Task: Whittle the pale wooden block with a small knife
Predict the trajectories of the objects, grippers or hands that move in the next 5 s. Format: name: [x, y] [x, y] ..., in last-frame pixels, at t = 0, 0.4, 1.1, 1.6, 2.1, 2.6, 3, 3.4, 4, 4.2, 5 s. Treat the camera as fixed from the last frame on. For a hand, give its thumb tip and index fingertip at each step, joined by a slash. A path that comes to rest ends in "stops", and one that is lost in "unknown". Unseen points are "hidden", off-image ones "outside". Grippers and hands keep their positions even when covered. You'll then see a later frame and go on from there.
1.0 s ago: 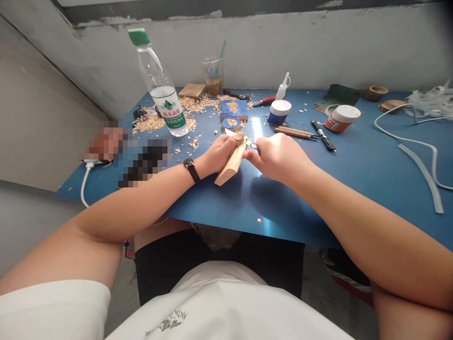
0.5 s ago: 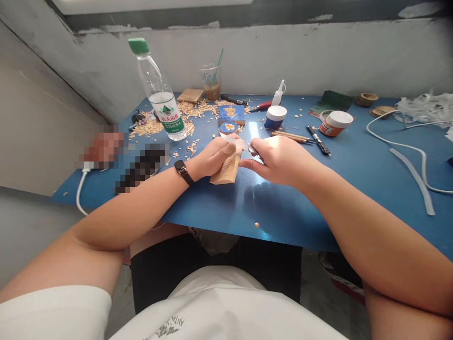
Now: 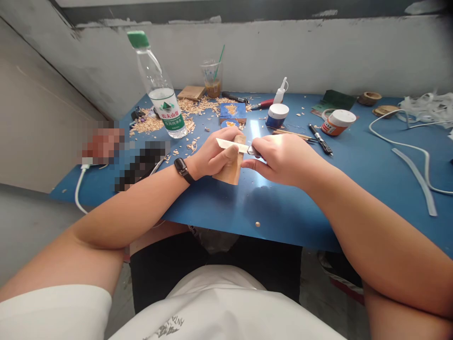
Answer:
red-handled utility knife: [251, 150] [252, 151] [250, 147] [259, 138] [247, 148] [249, 150] [249, 151] [250, 147] [251, 147] [246, 154] [252, 146]
left hand: [239, 147]/[237, 150] [243, 148]/[241, 152] [241, 138]/[237, 150] [234, 134]/[235, 151] [237, 140]/[237, 144] [242, 143]/[241, 146] [239, 138]/[239, 149] [241, 136]/[240, 149] [243, 152]/[236, 149] [239, 149]/[241, 145] [242, 137]/[239, 148]
right hand: [238, 160]/[257, 161] [240, 161]/[259, 159] [236, 152]/[255, 153] [236, 152]/[263, 147] [253, 162]/[246, 158] [254, 164]/[246, 159] [253, 162]/[246, 161] [255, 154]/[249, 156] [255, 154]/[252, 159] [251, 161]/[246, 165] [258, 150]/[256, 153]

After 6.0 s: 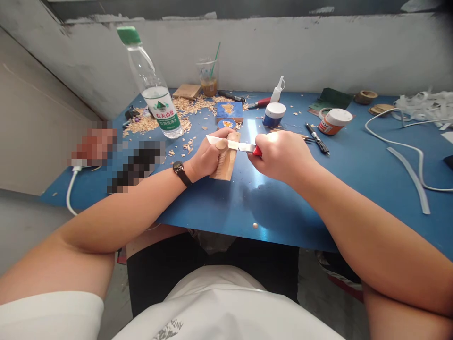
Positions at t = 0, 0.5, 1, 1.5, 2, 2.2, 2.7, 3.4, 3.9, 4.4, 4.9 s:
red-handled utility knife: [251, 148] [252, 142] [254, 136] [253, 149] [253, 142] [252, 152] [245, 156] [247, 149] [248, 154] [248, 155] [246, 148]
left hand: [233, 134]/[231, 146] [230, 126]/[227, 143] [227, 126]/[226, 146] [237, 137]/[236, 146] [237, 133]/[235, 146] [233, 139]/[233, 146] [224, 143]/[232, 138] [238, 132]/[231, 139] [234, 128]/[233, 137] [235, 138]/[234, 139] [233, 134]/[231, 140]
right hand: [255, 151]/[259, 156] [258, 144]/[262, 150] [260, 140]/[263, 146] [260, 154]/[264, 163] [261, 148]/[263, 153] [258, 157]/[261, 162] [250, 168]/[257, 167] [248, 158]/[253, 160] [252, 164]/[258, 162] [253, 165]/[259, 165] [252, 155]/[256, 156]

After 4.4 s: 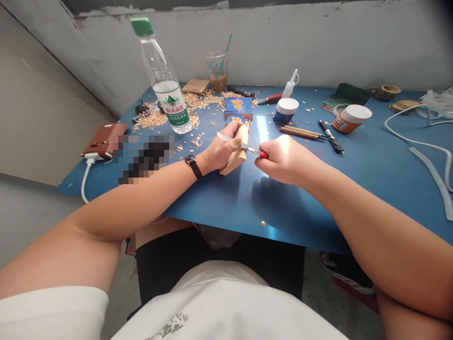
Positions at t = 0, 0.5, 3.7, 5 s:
left hand: [246, 133]/[243, 135] [244, 129]/[240, 136] [243, 143]/[247, 133] unknown
right hand: [262, 161]/[269, 162] [261, 152]/[266, 152] [245, 162]/[265, 160] [237, 160]/[261, 158]

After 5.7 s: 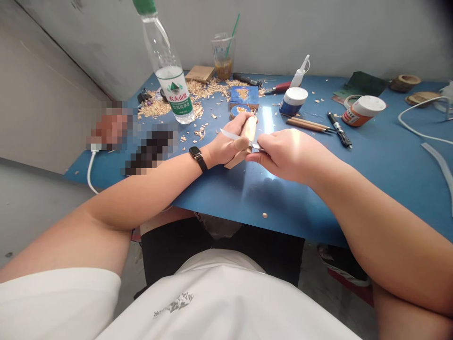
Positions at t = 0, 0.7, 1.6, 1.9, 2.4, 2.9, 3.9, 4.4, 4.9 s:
left hand: [243, 141]/[255, 124] [247, 135]/[251, 127] [252, 139]/[257, 128] [252, 134]/[254, 126] [253, 139]/[257, 128] [251, 140]/[255, 130] [252, 145]/[252, 134] [255, 123]/[250, 135] [250, 146]/[255, 132]
right hand: [245, 153]/[265, 157] [244, 152]/[265, 150] [243, 154]/[260, 157] [240, 152]/[263, 157] [246, 157]/[263, 158] [247, 154]/[265, 161] [245, 156]/[262, 163] [240, 151]/[261, 157] [246, 158]/[264, 167]

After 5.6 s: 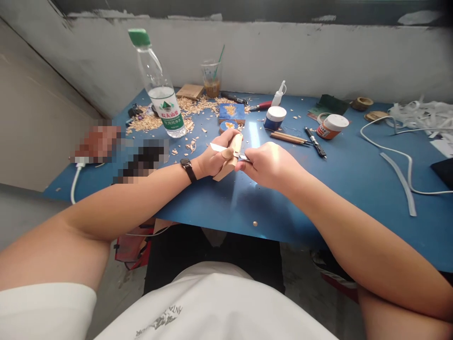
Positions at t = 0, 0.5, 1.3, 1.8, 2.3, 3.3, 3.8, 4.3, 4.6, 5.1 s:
left hand: [240, 149]/[239, 143] [233, 147]/[239, 141] [241, 168]/[251, 136] [223, 149]/[250, 135] [222, 143]/[242, 128] [217, 135]/[247, 123] [231, 135]/[247, 128] [236, 137]/[248, 131] [242, 138]/[244, 141] [244, 133]/[240, 142]
right hand: [227, 162]/[249, 171] [234, 165]/[253, 171] [230, 166]/[244, 171] [226, 171]/[242, 171] [228, 163]/[240, 168] [229, 159]/[240, 167] [227, 162]/[248, 166] [225, 162]/[248, 168] [224, 161]/[248, 168] [225, 155]/[243, 168]

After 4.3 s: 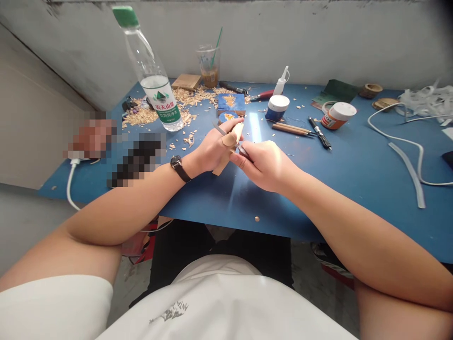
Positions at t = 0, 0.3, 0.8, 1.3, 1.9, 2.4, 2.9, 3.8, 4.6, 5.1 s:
left hand: [236, 128]/[248, 123] [242, 129]/[244, 134] [244, 124]/[240, 134] [238, 126]/[235, 138] [232, 121]/[246, 129] [242, 135]/[245, 134] [237, 123]/[235, 131] [226, 137]/[241, 131] [225, 122]/[229, 130] [228, 143]/[249, 129]
right hand: [225, 155]/[248, 162] [224, 155]/[249, 162] [225, 148]/[244, 162] [223, 147]/[242, 163] [226, 157]/[236, 157] [223, 161]/[244, 160] [212, 153]/[244, 156] [222, 157]/[239, 163] [215, 152]/[243, 164] [227, 162]/[238, 164]

